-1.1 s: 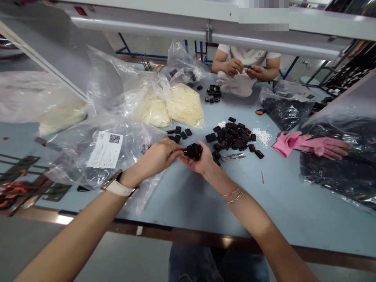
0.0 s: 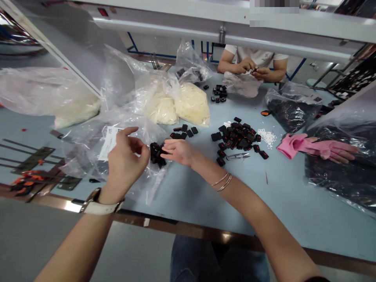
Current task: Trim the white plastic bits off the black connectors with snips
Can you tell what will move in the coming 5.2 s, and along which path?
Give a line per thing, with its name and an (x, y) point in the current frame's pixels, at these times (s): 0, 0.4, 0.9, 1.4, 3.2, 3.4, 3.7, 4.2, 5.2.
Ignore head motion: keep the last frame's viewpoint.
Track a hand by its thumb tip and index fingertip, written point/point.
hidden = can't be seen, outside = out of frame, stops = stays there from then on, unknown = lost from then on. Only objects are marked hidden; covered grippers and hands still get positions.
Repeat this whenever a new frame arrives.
small cluster of black connectors: (184, 132) (184, 132) (183, 129) (173, 141) hidden hidden hidden hidden hidden
few black connectors: hidden hidden hidden hidden (201, 141) (201, 141) (192, 140) (188, 147) hidden
left hand: (146, 146)/(136, 128) (150, 151)/(143, 137) (189, 190)/(197, 189) (174, 178)/(175, 172) (155, 178)/(159, 180) (155, 177)/(158, 178) (165, 173)/(164, 171) (168, 174)/(166, 171) (163, 176)/(165, 175)

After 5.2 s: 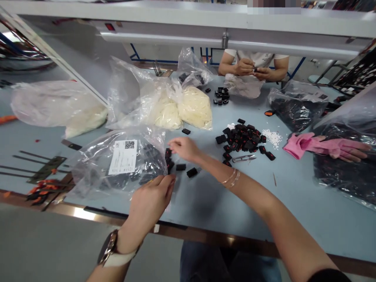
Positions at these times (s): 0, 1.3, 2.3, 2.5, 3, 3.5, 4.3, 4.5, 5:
clear bag with QR label: (121, 167) (120, 164) (156, 156) stops
left hand: (171, 181)/(172, 180) (169, 182)/(171, 179) (211, 176)/(218, 173) (220, 170)/(227, 166) (231, 173)/(233, 169) (230, 174)/(231, 170) (228, 174)/(231, 170) (228, 173)/(229, 171) (229, 172)/(235, 166)

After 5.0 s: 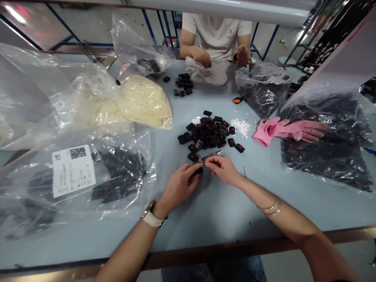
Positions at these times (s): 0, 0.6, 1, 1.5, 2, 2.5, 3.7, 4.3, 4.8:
black connector: (198, 170) (197, 171) (197, 171) (147, 152) hidden hidden hidden hidden hidden
black connector: (193, 157) (193, 157) (193, 157) (193, 157) (192, 159) (197, 172) stops
left hand: (197, 174)/(203, 166) (199, 174)/(196, 171) (199, 174)/(193, 173) (145, 156)/(150, 147) (194, 163)/(196, 156) (197, 177)/(204, 170) (198, 174)/(200, 172) stops
right hand: (205, 164)/(205, 167) (202, 167)/(202, 169) (203, 168)/(201, 171) (205, 168)/(202, 170) (203, 168)/(201, 170) (204, 166)/(202, 168) (202, 170)/(197, 172) (203, 171)/(199, 174) (205, 172)/(199, 171)

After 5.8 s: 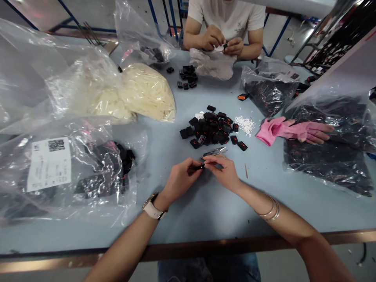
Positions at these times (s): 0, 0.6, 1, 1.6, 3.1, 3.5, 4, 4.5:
metal thread snips: (215, 151) (215, 151) (215, 151) (215, 151) (213, 166) (216, 165) (213, 166) (217, 166)
right hand: (205, 164)/(201, 159) (203, 166)/(199, 159) (204, 171)/(192, 167) (212, 153)/(213, 155) (209, 165)/(210, 164) (215, 164)/(215, 162) (210, 166)/(210, 164) (215, 164)/(215, 164)

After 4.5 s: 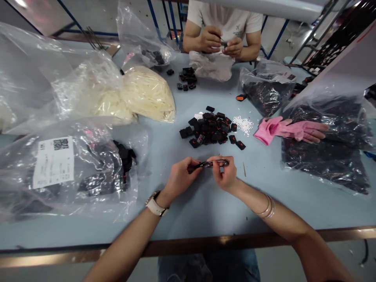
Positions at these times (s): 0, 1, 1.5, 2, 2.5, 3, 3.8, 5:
metal thread snips: (215, 164) (217, 159) (232, 145) (241, 145) (224, 151) (252, 134) (218, 157) (211, 170)
left hand: (201, 167)/(199, 167) (119, 149)/(145, 154) (202, 172)/(204, 171) (200, 171)/(203, 167) (203, 172)/(204, 169) (198, 170)/(201, 167) (200, 168)/(196, 165) (200, 167)/(194, 167)
right hand: (213, 163)/(214, 162) (216, 157)/(218, 159) (227, 143)/(233, 146) (236, 153)/(241, 152) (215, 156)/(215, 153) (249, 134)/(249, 137) (205, 159)/(205, 161) (206, 168)/(196, 166)

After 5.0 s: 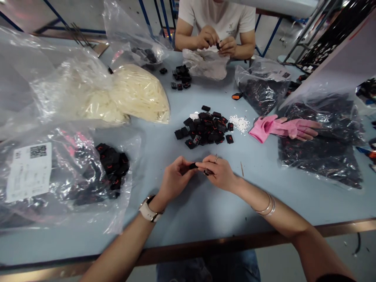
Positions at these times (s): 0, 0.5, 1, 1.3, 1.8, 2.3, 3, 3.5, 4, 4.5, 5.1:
metal thread snips: (208, 171) (223, 157) (213, 169) (211, 169) (208, 169) (209, 169) (209, 168) (210, 170) (216, 160) (215, 164) (216, 166)
black connector: (193, 165) (195, 165) (193, 164) (193, 164) (193, 165) (192, 165) (194, 165) (193, 164) (185, 154) hidden hidden
black connector: hidden hidden hidden hidden hidden hidden hidden (190, 144) (190, 144) (190, 144) (185, 157)
left hand: (197, 169)/(191, 169) (196, 168)/(195, 165) (196, 167)/(193, 166) (196, 167)/(193, 166) (195, 167)/(194, 166) (196, 167)/(193, 166) (195, 167)/(193, 166) (195, 166)/(192, 165) (188, 155)/(182, 157) (177, 151)/(175, 141) (191, 159)/(185, 161)
right hand: (203, 169)/(193, 167) (213, 151)/(204, 154) (211, 162)/(205, 168) (209, 162)/(203, 168) (206, 163)/(201, 169) (207, 162)/(202, 169) (206, 163)/(202, 170) (208, 164)/(203, 170) (220, 151)/(212, 161) (214, 155)/(207, 165) (215, 157)/(211, 171)

